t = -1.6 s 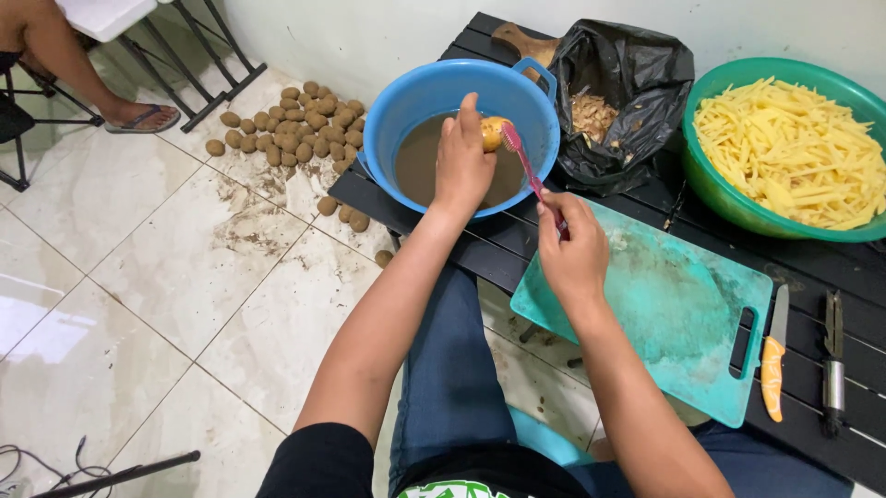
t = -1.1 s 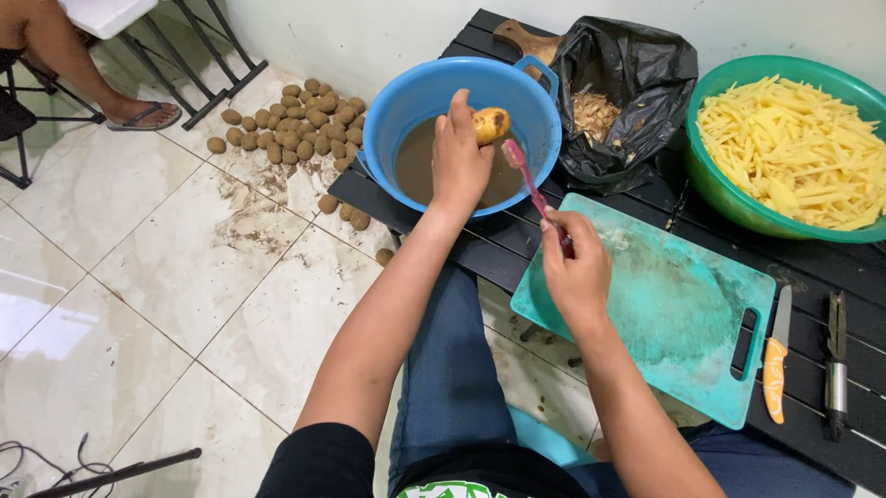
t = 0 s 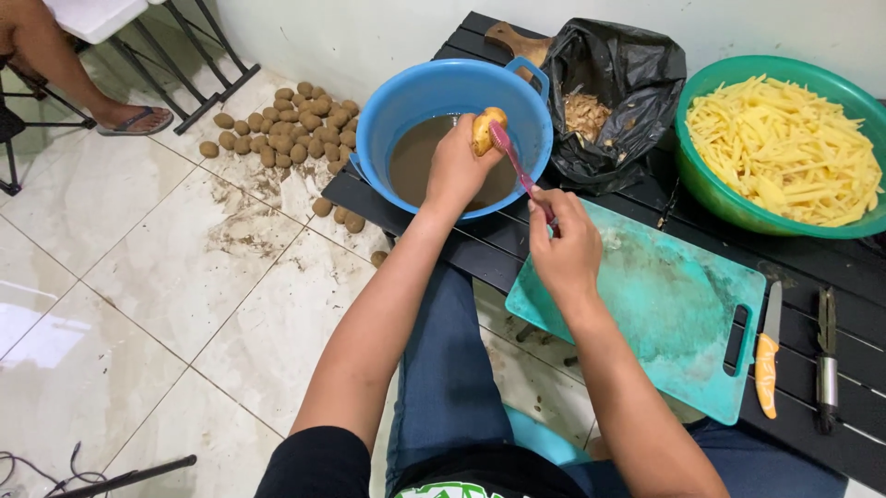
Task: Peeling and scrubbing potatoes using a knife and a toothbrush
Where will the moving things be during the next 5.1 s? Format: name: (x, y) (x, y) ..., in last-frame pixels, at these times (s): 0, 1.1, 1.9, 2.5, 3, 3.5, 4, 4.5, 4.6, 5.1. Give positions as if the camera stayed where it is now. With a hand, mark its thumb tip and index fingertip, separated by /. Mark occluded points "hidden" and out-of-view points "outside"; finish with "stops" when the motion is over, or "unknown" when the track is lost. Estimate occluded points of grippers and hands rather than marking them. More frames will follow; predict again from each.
yellow-brown potato: (486, 130) (493, 139) (498, 143) (495, 135) (502, 140) (486, 135) (491, 137) (486, 138) (483, 138) (496, 144)
pink toothbrush: (522, 174) (534, 182) (532, 184) (543, 162) (527, 182) (530, 173) (528, 167) (523, 170) (523, 171) (525, 142)
left hand: (508, 149)/(483, 126) (511, 162)/(492, 142) (515, 167)/(494, 149) (517, 153)/(493, 123) (525, 157)/(500, 137) (507, 148)/(486, 139) (516, 158)/(486, 144) (514, 155)/(483, 144) (512, 154)/(485, 142) (518, 162)/(492, 146)
right hand: (531, 204)/(533, 198) (547, 209)/(548, 203) (545, 214)/(544, 206) (557, 194)/(558, 187) (539, 208)/(537, 204) (544, 200)/(543, 194) (538, 197)/(538, 191) (534, 196)/(533, 189) (535, 197)/(532, 190) (538, 167)/(537, 157)

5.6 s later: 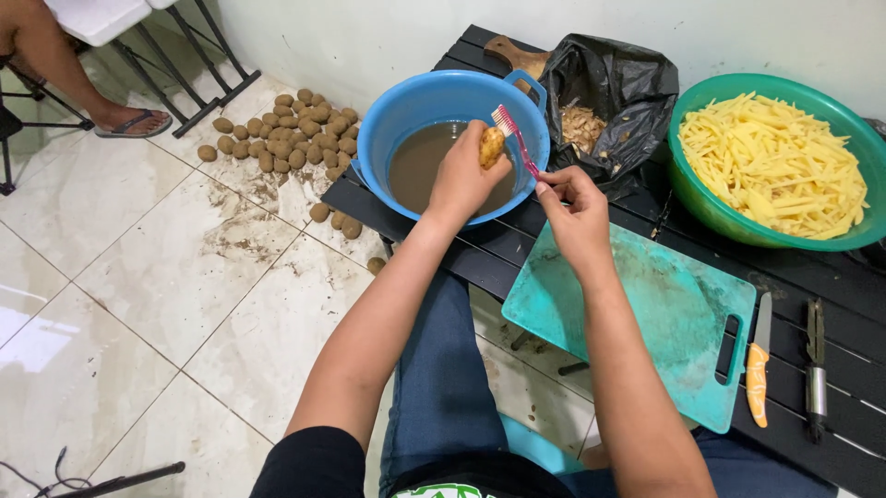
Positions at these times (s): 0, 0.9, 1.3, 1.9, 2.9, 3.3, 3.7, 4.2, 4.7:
yellow-brown potato: (491, 147) (492, 147) (494, 153) (490, 143) (430, 116) (437, 120) (452, 132) (457, 140) (472, 147)
pink toothbrush: (527, 156) (515, 161) (517, 173) (522, 158) (481, 180) (515, 132) (523, 170) (513, 170) (488, 149)
left hand: (508, 161)/(490, 138) (511, 165)/(493, 142) (517, 171)/(498, 145) (510, 157)/(490, 133) (444, 113)/(428, 112) (442, 119)/(421, 117) (446, 118)/(439, 122) (449, 122)/(447, 127) (463, 106)/(476, 126)
right hand: (541, 186)/(542, 177) (525, 190)/(525, 182) (523, 203)/(524, 195) (529, 188)/(530, 181) (483, 183)/(491, 183) (545, 151)/(540, 136) (548, 198)/(544, 188) (527, 203)/(525, 189) (497, 181)/(495, 168)

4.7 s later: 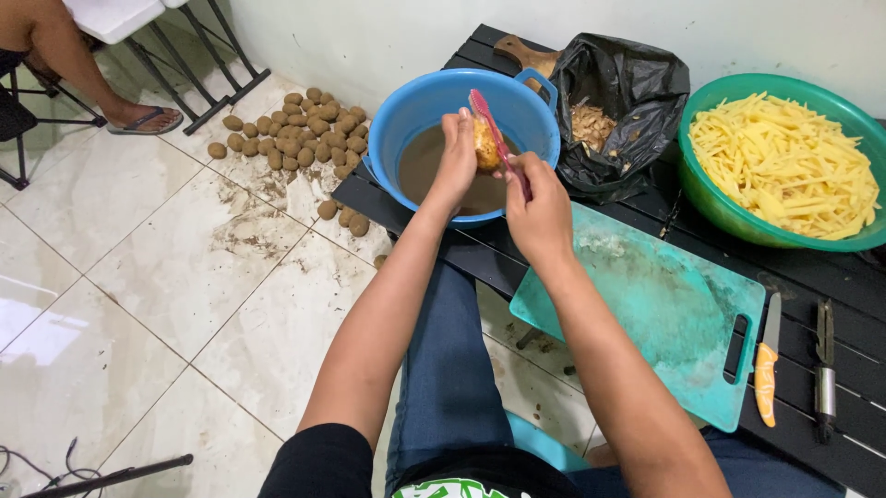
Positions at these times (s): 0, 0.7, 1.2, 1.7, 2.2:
yellow-brown potato: (483, 142) (472, 145) (458, 145) (466, 149) (471, 141)
pink toothbrush: (500, 144) (492, 158) (476, 182) (497, 162) (503, 159)
left hand: (476, 101)/(488, 122) (452, 111)/(454, 121) (452, 135)/(470, 143) (464, 132)/(483, 147) (465, 116)/(484, 130)
right hand: (508, 176)/(506, 164) (499, 191)/(499, 180) (496, 219)/(490, 208) (508, 195)/(505, 185) (509, 193)/(510, 184)

